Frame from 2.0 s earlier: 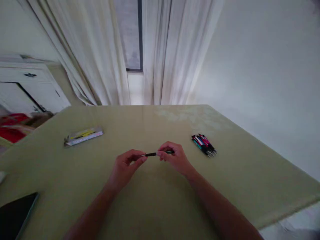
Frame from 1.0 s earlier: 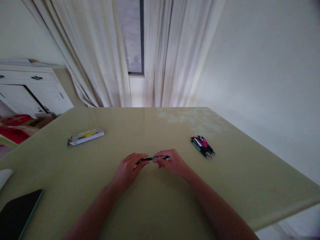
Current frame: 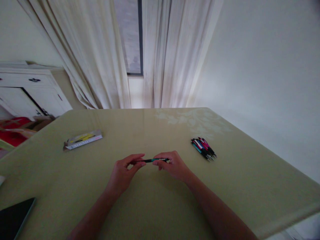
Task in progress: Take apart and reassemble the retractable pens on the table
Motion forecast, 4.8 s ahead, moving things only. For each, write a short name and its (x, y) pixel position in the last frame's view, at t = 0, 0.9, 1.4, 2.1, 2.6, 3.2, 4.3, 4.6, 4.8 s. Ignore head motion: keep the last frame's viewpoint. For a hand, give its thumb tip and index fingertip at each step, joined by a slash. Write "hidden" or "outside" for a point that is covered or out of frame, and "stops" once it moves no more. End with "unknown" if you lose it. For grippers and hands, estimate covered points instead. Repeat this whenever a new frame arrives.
teal and black pen: (152, 161) (154, 158) (157, 156) (212, 141) (213, 143) (212, 148) hidden hidden hidden
bunch of retractable pens: (203, 149) (203, 149) (203, 149) (203, 149) (203, 149) (203, 149) (202, 147) (198, 145) (192, 142)
left hand: (144, 161)/(144, 157) (146, 164)/(146, 160) (149, 164)/(149, 159) (146, 161)/(148, 161) (145, 160)/(146, 165) (145, 165)/(133, 174) (148, 168)/(139, 176) stops
right hand: (153, 162)/(152, 163) (155, 160)/(154, 147) (157, 155)/(156, 156) (211, 141)/(212, 142) (211, 139)/(210, 140) (163, 152)/(171, 158) (199, 146)/(202, 145) (193, 143)/(193, 144) (186, 137)/(187, 140)

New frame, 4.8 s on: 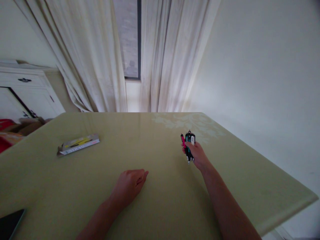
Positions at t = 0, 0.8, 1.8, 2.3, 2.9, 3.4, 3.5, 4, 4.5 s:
bunch of retractable pens: (189, 146) (173, 149) (99, 157) (91, 156) (93, 157) (91, 158) (91, 157) (91, 162) (91, 162)
pink pen barrel: hidden hidden hidden hidden hidden (113, 168) (113, 174) (117, 175) (148, 171)
left hand: (147, 173)/(138, 183) (148, 174)/(139, 183) (112, 152)/(106, 153) (110, 147)/(91, 147) (108, 154)/(93, 150) (105, 158)/(106, 159) (107, 157)/(108, 158) (110, 177)/(113, 176) (141, 174)/(141, 176)
right hand: (183, 141)/(183, 143) (165, 148)/(168, 151) (153, 156)/(154, 155) (151, 160)/(151, 159) (150, 161)/(150, 159) (151, 164)/(151, 162) (151, 164)/(151, 163) (152, 165)/(151, 164) (150, 170)/(150, 170)

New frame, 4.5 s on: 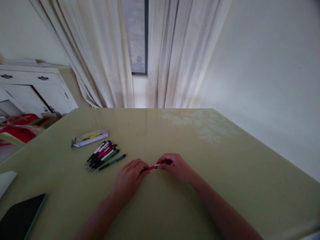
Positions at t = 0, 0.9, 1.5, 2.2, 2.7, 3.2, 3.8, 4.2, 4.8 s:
pink pen barrel: (155, 167) (161, 167) (161, 167) (160, 167) (158, 168) (158, 169) (159, 168) (161, 162) (182, 148)
left hand: (148, 170)/(148, 171) (148, 170)/(149, 167) (148, 171)/(146, 172) (149, 171)/(148, 173) (149, 170)/(148, 173) (148, 169)/(145, 177) (147, 170)/(144, 178) (147, 168)/(149, 167) (145, 166)/(146, 166)
right hand: (157, 166)/(156, 166) (159, 167)/(159, 176) (156, 169)/(157, 172) (156, 169)/(156, 171) (156, 169)/(155, 171) (154, 171)/(153, 173) (155, 170)/(153, 170) (158, 165)/(157, 163) (179, 150)/(179, 149)

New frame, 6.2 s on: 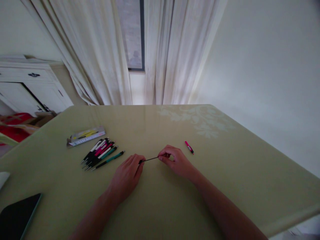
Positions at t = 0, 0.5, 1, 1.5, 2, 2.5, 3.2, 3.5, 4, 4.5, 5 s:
black pen grip section: (141, 162) (137, 162) (143, 166) (143, 167) (142, 166) (143, 163) (165, 151) (180, 143) (180, 145) (180, 148) (180, 148)
thin ink refill: (152, 159) (168, 146) (159, 151) (162, 151) (162, 151) (162, 151) (162, 151) (162, 151) (162, 151) (162, 151) (159, 152)
left hand: (144, 163)/(145, 163) (142, 160)/(143, 160) (145, 164)/(148, 166) (146, 165)/(148, 167) (149, 166)/(150, 163) (143, 165)/(151, 161) (148, 166)/(150, 161) (146, 164)/(149, 162) (149, 169)/(139, 181) stops
right hand: (159, 157)/(159, 159) (173, 148)/(173, 150) (162, 157)/(164, 159) (163, 156)/(164, 159) (153, 163)/(155, 165) (169, 150)/(171, 152) (166, 148)/(170, 150) (175, 143)/(178, 145) (170, 144)/(174, 148) (151, 173)/(157, 173) (162, 154)/(161, 155)

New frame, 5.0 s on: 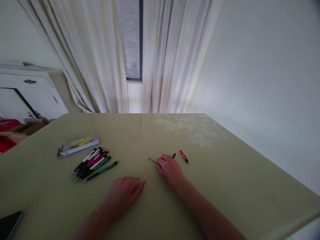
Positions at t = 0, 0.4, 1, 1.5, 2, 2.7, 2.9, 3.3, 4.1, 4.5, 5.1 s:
black pen grip section: (174, 157) (174, 157) (174, 157) (174, 157) (174, 157) (174, 157) (174, 157) (174, 157) (174, 157) (164, 165) (151, 177)
thin ink refill: (154, 161) (148, 167) (147, 167) (154, 153) (171, 139) (160, 148) (148, 162) (147, 162) (154, 158) (165, 147) (157, 152)
left hand: (144, 182)/(134, 194) (144, 183)/(134, 194) (143, 181)/(133, 193) (142, 179)/(132, 190) (149, 172)/(149, 170) (153, 160)/(152, 160) (139, 163)/(139, 162) (138, 163)/(139, 164) (142, 169)/(137, 153) (145, 173)/(148, 168) (143, 178)/(152, 174)
right hand: (157, 164)/(156, 165) (154, 168)/(150, 168) (152, 169)/(153, 170) (158, 155)/(158, 158) (172, 142)/(170, 143) (162, 151)/(160, 149) (154, 161)/(151, 161) (155, 162)/(153, 163) (158, 160)/(156, 163) (166, 151)/(164, 154) (158, 155)/(157, 159)

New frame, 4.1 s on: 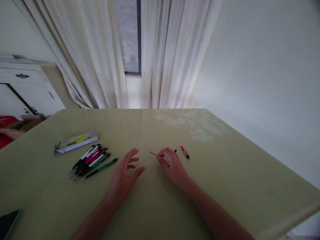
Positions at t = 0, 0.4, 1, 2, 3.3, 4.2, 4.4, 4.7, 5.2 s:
pink pen barrel: (185, 152) (185, 152) (185, 152) (185, 152) hidden (159, 162) (157, 166) (155, 169) (154, 166)
black pen grip section: (175, 151) (166, 160) (152, 173) (137, 169) (136, 173) (136, 171) (139, 173) (137, 174) (135, 171)
thin ink refill: (154, 154) (166, 143) (158, 148) (146, 162) (147, 167) (146, 166) (147, 169) hidden hidden
left hand: (143, 165)/(137, 149) (145, 169)/(148, 164) (144, 174)/(153, 170) (141, 162)/(139, 154) (146, 169)/(147, 169) (145, 168)/(146, 168) (148, 171)/(148, 169) (149, 172)/(147, 171) (144, 167)/(148, 166)
right hand: (158, 156)/(157, 159) (166, 146)/(164, 150) (159, 151)/(158, 155) (152, 163)/(151, 164) (168, 149)/(166, 149) (156, 163)/(155, 163) (153, 169)/(152, 169) (150, 172)/(148, 172) (150, 168)/(149, 168)

